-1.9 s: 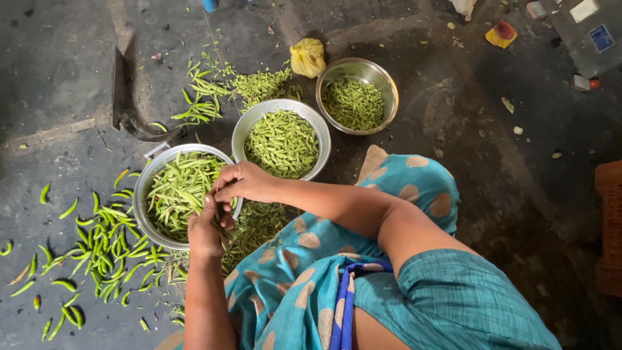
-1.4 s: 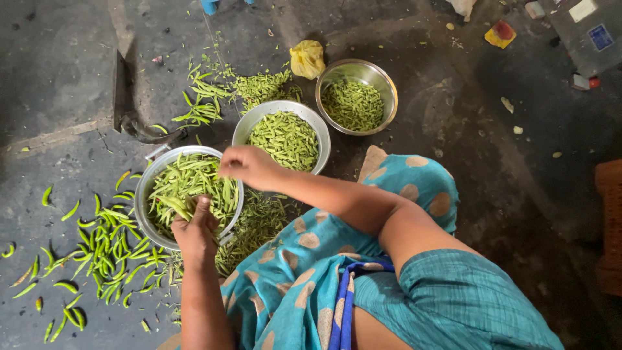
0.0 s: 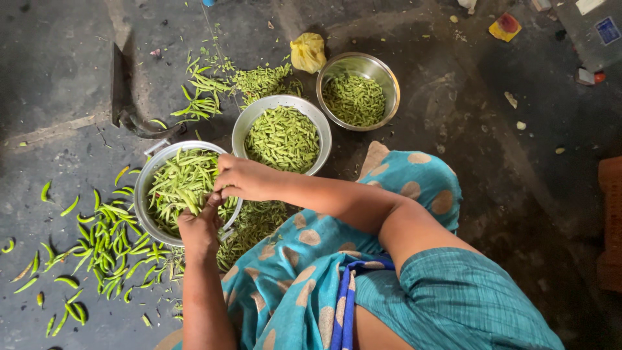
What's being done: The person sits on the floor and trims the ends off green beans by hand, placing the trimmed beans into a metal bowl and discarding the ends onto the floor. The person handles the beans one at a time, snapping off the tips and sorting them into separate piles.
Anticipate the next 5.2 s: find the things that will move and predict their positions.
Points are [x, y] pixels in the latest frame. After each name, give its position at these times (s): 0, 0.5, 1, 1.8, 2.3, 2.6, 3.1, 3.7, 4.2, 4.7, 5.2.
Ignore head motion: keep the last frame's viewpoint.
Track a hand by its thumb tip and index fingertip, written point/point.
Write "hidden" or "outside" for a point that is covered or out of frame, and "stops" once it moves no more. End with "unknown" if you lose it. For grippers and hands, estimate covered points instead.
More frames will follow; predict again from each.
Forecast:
bunch of green beans: [191, 205] [188, 206] [189, 204] [185, 205] [185, 212] [204, 197] [214, 195] [198, 192] [200, 189] [242, 192] [210, 193]
left hand: [215, 195]/[216, 196] [210, 195]/[215, 195] [213, 196]/[211, 195] [207, 193]/[209, 192] [211, 199]/[212, 198] [228, 192]/[229, 190] [236, 193]/[233, 183] [221, 191]/[219, 186] [219, 188]/[221, 185] [251, 199]/[245, 194] [229, 190]/[237, 185]
right hand: [222, 193]/[217, 189] [217, 176]/[215, 176] [218, 197]/[212, 189] [211, 191]/[210, 187] [214, 197]/[213, 196] [250, 130]/[246, 127] [218, 187]/[220, 182] [221, 183]/[220, 178] [219, 186]/[216, 186] [245, 138]/[240, 139] [228, 172]/[227, 173]

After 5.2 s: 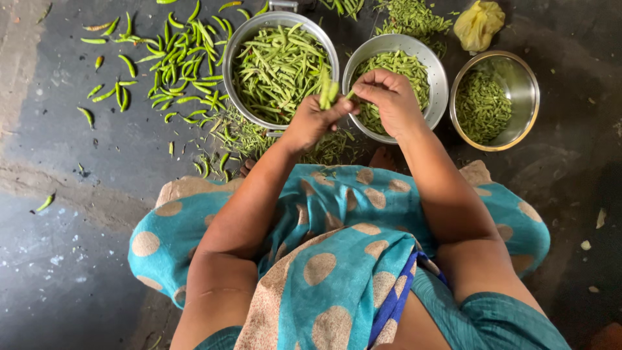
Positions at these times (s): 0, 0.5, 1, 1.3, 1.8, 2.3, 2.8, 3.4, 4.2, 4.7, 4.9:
bunch of green beans: [328, 93] [316, 86] [311, 85] [307, 83] [304, 81] [310, 85] [315, 90] [307, 88] [298, 86] [312, 88] [310, 90]
left hand: [348, 105]/[354, 106] [335, 97]/[340, 93] [335, 94]/[341, 94] [330, 89]/[336, 91] [325, 88]/[329, 94] [333, 97]/[335, 100] [331, 103]/[334, 104] [332, 96]/[334, 97] [319, 92]/[325, 90] [329, 97]/[329, 98] [333, 99]/[335, 101]
right hand: [360, 88]/[358, 87] [354, 92]/[351, 88] [347, 89]/[348, 87] [377, 78]/[376, 72] [335, 110]/[342, 111] [343, 103]/[345, 95] [348, 105]/[347, 98] [358, 93]/[355, 86] [320, 126]/[327, 122] [344, 101]/[341, 94] [352, 88]/[350, 85]

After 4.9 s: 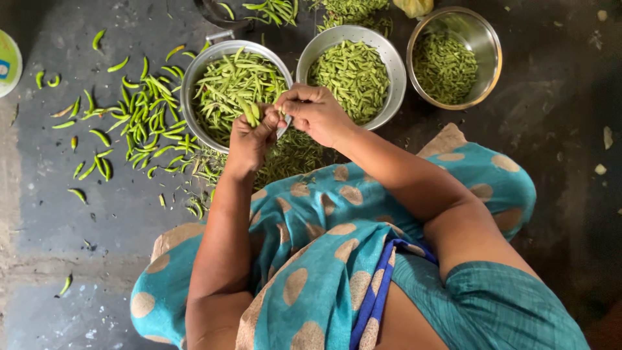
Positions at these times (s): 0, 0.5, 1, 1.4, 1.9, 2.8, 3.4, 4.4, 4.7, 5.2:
bunch of green beans: [251, 114] [277, 124] [271, 116] [238, 116] [252, 112] [244, 113] [247, 114] [242, 112] [239, 111] [248, 115]
left hand: [275, 115]/[279, 116] [291, 131]/[294, 124] [286, 125]/[286, 121] [263, 117]/[266, 111] [277, 113]/[281, 108] [266, 112]/[269, 112] [274, 123]/[274, 117] [268, 114]/[273, 116] [263, 110]/[267, 109] [275, 122]/[278, 117]
right hand: [286, 101]/[282, 98] [328, 68]/[327, 66] [285, 121]/[279, 106] [295, 103]/[297, 98] [284, 110]/[281, 106] [278, 130]/[285, 126] [289, 121]/[286, 116] [288, 106]/[286, 105] [275, 147]/[283, 141] [289, 120]/[283, 118]

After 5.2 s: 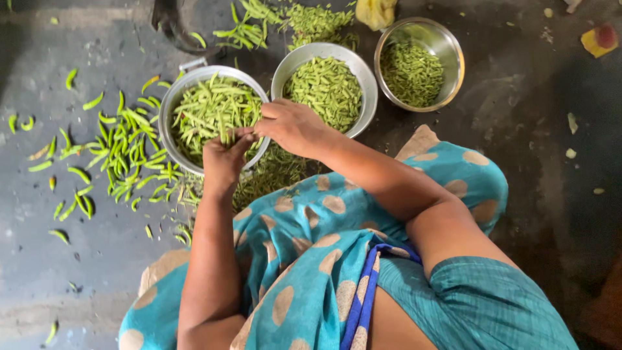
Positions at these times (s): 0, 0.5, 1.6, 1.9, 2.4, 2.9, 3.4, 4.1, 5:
green bean pod: hidden hidden hidden hidden [288, 109] [266, 114] [252, 135] [280, 118] [259, 131]
left hand: [251, 136]/[253, 132] [255, 140]/[259, 138] [260, 139]/[257, 135] [252, 132]/[253, 130] [259, 142]/[261, 133] [261, 135]/[260, 131] [255, 136]/[250, 131] [265, 149]/[269, 141] [250, 133]/[257, 133]
right hand: [263, 134]/[257, 133] [262, 129]/[260, 124] [271, 127]/[259, 122] [263, 136]/[262, 131] [277, 83]/[274, 81] [271, 96]/[271, 85] [267, 138]/[264, 132] [273, 96]/[269, 91] [266, 105]/[262, 106]

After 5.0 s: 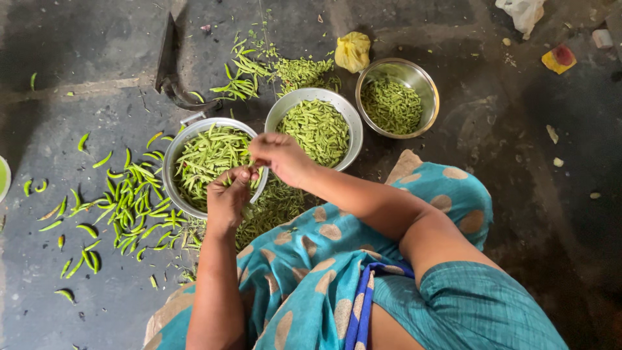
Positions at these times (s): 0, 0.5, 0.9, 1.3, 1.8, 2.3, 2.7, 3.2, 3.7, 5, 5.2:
green bean pod: [252, 169] [246, 168] [241, 174] [227, 180] [251, 174] [249, 167] [247, 167] [249, 168] hidden hidden hidden
left hand: [243, 172]/[250, 171] [240, 172]/[246, 170] [242, 174]/[246, 173] [221, 166]/[226, 164] [249, 176]/[251, 173] [246, 171]/[252, 171] [243, 172]/[245, 171] [247, 174]/[243, 166] [189, 180]/[233, 149] [238, 170]/[240, 170] [233, 174]/[236, 171]
right hand: [256, 146]/[253, 148] [255, 158]/[250, 158] [247, 170]/[251, 167] [254, 208]/[264, 197] [260, 166]/[252, 166] [255, 149]/[252, 148] [252, 163]/[251, 161] [250, 168]/[253, 182] [243, 195]/[244, 185] [250, 177]/[256, 176] [248, 156]/[251, 155]

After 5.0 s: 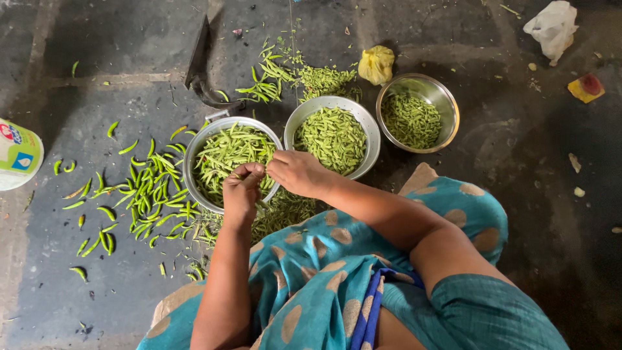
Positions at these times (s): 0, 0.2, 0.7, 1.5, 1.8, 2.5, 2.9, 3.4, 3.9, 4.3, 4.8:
green bean pod: [265, 173] [267, 167] [271, 177] [265, 156] [265, 160] [265, 166] [265, 169] [269, 173] hidden hidden hidden
left hand: [260, 168]/[262, 168] [255, 172]/[258, 169] [268, 172]/[269, 170] [257, 165]/[260, 165] [266, 169]/[270, 170] [266, 167]/[273, 170] [262, 168]/[271, 173] [269, 174]/[272, 173] [273, 172]/[270, 165] [197, 168]/[242, 149] [230, 170]/[264, 160]
right hand: [271, 176]/[277, 175] [273, 154]/[275, 154] [279, 166]/[269, 158] [282, 152]/[277, 149] [270, 157]/[269, 155] [284, 143]/[282, 139] [271, 173]/[267, 166] [270, 175]/[266, 168] [278, 152]/[277, 155] [291, 138]/[292, 134] [263, 199]/[260, 190]

